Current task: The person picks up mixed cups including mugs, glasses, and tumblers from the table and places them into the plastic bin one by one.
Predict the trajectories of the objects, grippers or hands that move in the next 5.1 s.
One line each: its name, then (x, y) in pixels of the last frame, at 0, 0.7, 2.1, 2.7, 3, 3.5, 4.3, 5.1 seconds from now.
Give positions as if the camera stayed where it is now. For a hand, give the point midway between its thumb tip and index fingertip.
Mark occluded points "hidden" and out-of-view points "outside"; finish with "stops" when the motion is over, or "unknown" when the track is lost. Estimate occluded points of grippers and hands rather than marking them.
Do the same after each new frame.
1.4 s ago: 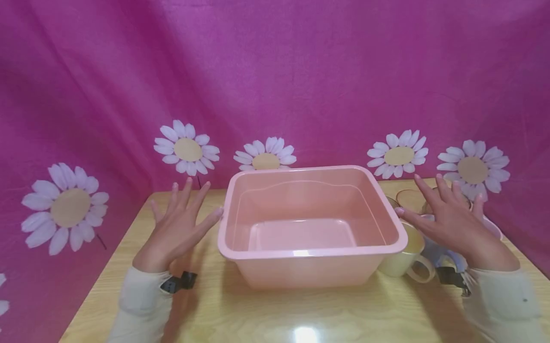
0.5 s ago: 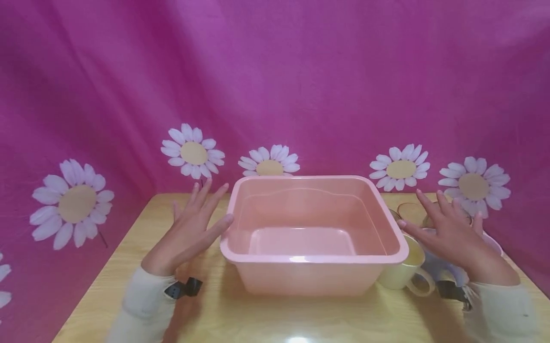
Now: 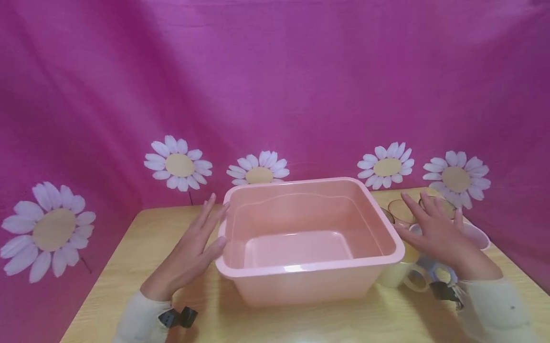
right hand: (396, 208) (407, 214) (426, 245) (419, 254) (419, 258) (413, 257) (411, 260) (408, 263)

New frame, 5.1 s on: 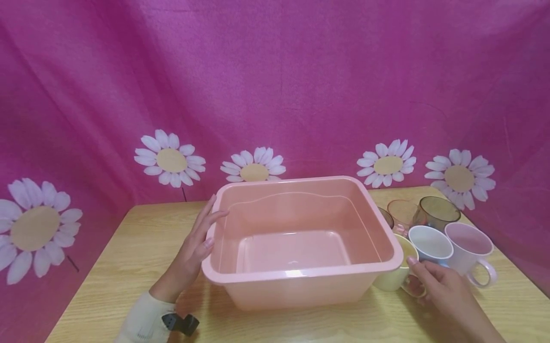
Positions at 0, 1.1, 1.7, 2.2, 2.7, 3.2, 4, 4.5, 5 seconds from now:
pale yellow mug: (399, 268) (398, 272) (394, 278) (401, 273) (404, 267) (412, 260) (425, 246) (429, 237) (431, 228)
right hand: (407, 267) (411, 270) (410, 274) (416, 272) (420, 273) (427, 269) (447, 261) (450, 252) (452, 244)

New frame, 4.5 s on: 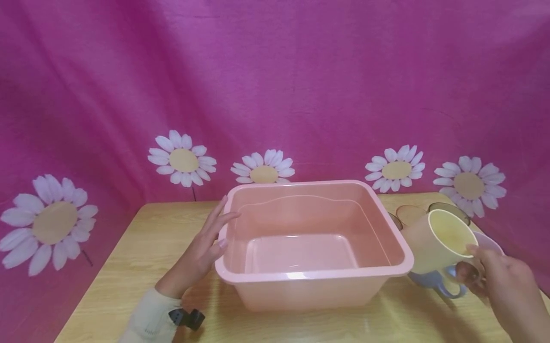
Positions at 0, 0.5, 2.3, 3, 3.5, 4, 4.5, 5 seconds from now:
pale yellow mug: (439, 242) (441, 234) hidden (369, 184) (347, 185) (326, 189) (305, 198) (291, 205)

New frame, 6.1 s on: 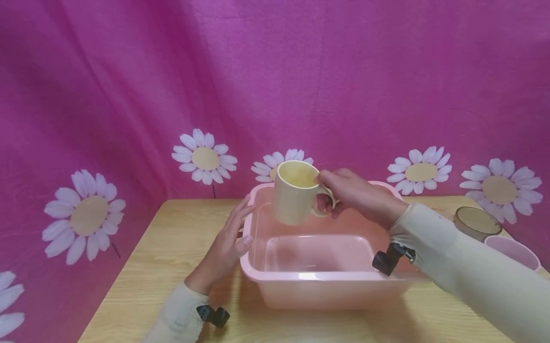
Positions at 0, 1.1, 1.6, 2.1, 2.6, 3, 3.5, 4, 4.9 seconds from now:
pale yellow mug: (297, 192) (286, 211) (286, 216) (285, 221) (283, 227) (284, 231) (284, 233) (286, 236) (286, 238)
right hand: (320, 192) (306, 204) (305, 209) (302, 213) (299, 217) (298, 220) (298, 222) (301, 227) (300, 228)

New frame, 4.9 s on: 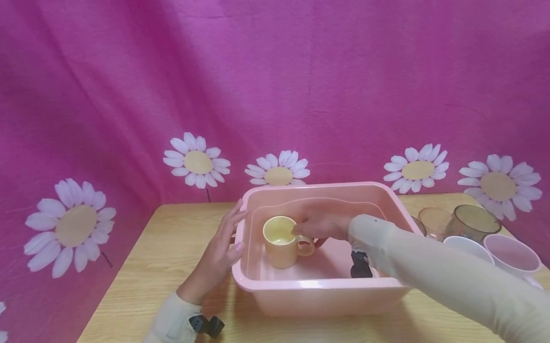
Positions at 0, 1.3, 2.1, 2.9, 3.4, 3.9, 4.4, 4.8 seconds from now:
right hand: (295, 231) (295, 238) (294, 238) (297, 232) (300, 221) (301, 209) (306, 194) (309, 177)

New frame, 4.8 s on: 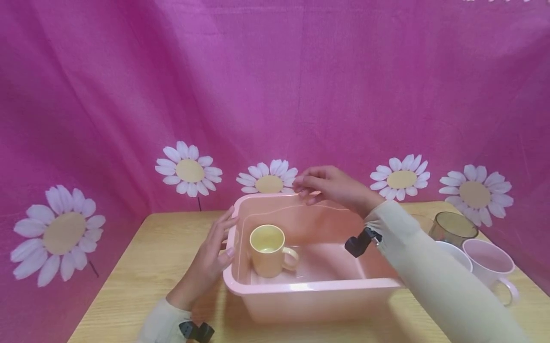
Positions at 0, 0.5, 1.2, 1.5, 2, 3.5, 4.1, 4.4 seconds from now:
right hand: (299, 183) (316, 164) (341, 170) (354, 178) (373, 187) (422, 225) (432, 227) (448, 235)

